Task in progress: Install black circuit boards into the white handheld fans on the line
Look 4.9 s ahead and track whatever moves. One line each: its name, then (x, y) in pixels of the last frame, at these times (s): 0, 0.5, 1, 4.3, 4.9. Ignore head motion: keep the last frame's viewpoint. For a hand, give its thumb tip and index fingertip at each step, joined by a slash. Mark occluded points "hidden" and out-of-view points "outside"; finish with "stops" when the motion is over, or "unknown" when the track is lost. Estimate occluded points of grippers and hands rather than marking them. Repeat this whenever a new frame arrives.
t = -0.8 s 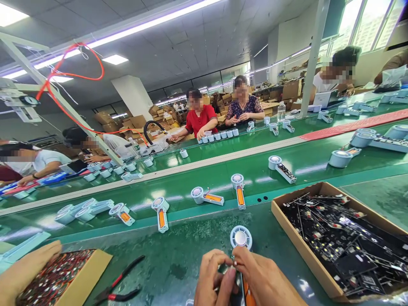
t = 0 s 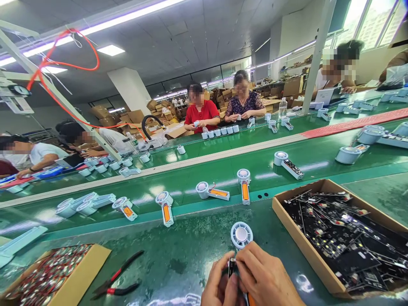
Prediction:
white handheld fan: (243, 251) (239, 251) (244, 255) (244, 255) (250, 260)
black circuit board: (229, 269) (233, 270) (231, 273) (233, 273) (269, 244)
right hand: (242, 260)/(237, 269) (241, 264)/(240, 277) (268, 262)/(256, 265) (249, 264)/(226, 263) (266, 250)/(270, 241)

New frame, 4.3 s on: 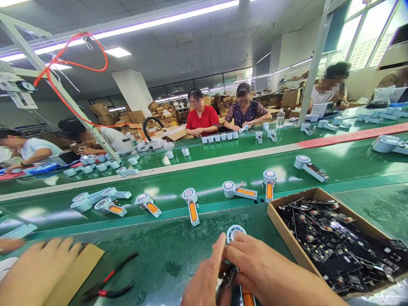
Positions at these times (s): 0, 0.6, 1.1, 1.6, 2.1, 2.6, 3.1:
white handheld fan: (238, 247) (245, 259) (242, 264) (238, 263) (237, 257) (229, 245) (231, 244)
black circuit board: (228, 274) (264, 248) (253, 264) (256, 268) (257, 267) hidden hidden
left hand: (221, 268)/(218, 234) (241, 260)/(235, 229) (240, 258)/(231, 230) (238, 253)/(230, 228) (240, 256)/(232, 227) (235, 252)/(230, 230) (241, 259)/(231, 230)
right hand: (244, 265)/(223, 263) (260, 254)/(264, 245) (265, 269)/(256, 265) (265, 279)/(251, 262) (257, 272)/(249, 269) unknown

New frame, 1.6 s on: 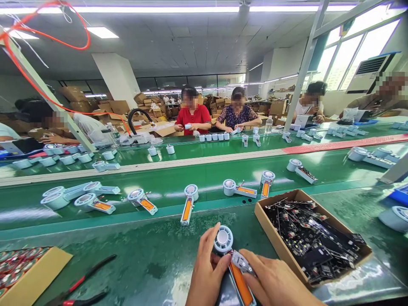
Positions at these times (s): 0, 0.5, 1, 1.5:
right hand: (251, 274)/(239, 258) (244, 268)/(236, 265) unknown

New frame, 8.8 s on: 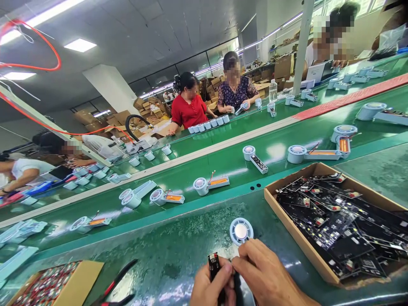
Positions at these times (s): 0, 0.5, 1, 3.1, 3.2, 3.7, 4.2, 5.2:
white handheld fan: (243, 246) (243, 246) (243, 245) (244, 250) (244, 250) (243, 249) (249, 259) (245, 252)
black circuit board: (214, 267) (227, 270) hidden (230, 266) (231, 266) (233, 269) (231, 267) hidden
left hand: (232, 261)/(231, 276) (235, 261)/(238, 262) unknown
right hand: (242, 263)/(241, 275) (242, 261)/(234, 269) (239, 263)/(240, 278) (246, 259)/(239, 268) (245, 258)/(238, 266) (243, 264)/(243, 276) (278, 258)/(257, 249) (247, 261)/(235, 264)

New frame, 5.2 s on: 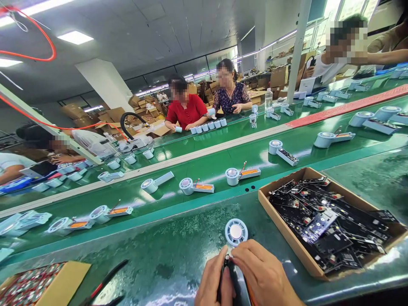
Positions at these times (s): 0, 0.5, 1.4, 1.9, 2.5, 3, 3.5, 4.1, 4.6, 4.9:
white handheld fan: (239, 249) (238, 248) (237, 247) (240, 256) (245, 260) (244, 261) (244, 261) (244, 254) (240, 251) (243, 251)
black circuit board: hidden (229, 265) (234, 269) (231, 276) (258, 246) (258, 252) (254, 254) (255, 258) (248, 258) (254, 262)
right hand: (240, 257)/(229, 260) (240, 258)/(231, 264) (239, 258)/(233, 270) (240, 265)/(223, 265) (267, 248)/(269, 251) (276, 269)/(253, 253) (255, 253)/(271, 284) (260, 266)/(248, 248) (258, 268)/(247, 245) (254, 267)/(249, 246)

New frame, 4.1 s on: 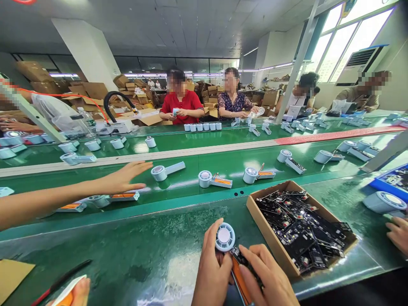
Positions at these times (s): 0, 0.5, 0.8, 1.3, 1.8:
white handheld fan: (231, 256) (228, 252) (231, 253) (235, 254) (242, 265)
black circuit board: (242, 259) (234, 260) (238, 264) (243, 272) (252, 292)
left hand: (227, 251)/(222, 220) (224, 250)/(218, 223) (230, 253)/(220, 222) (229, 253)/(223, 221) (230, 266)/(233, 226)
right hand: (246, 267)/(236, 250) (241, 271)/(236, 247) (237, 269)/(235, 248) (251, 295)/(241, 276) (243, 284)/(237, 280)

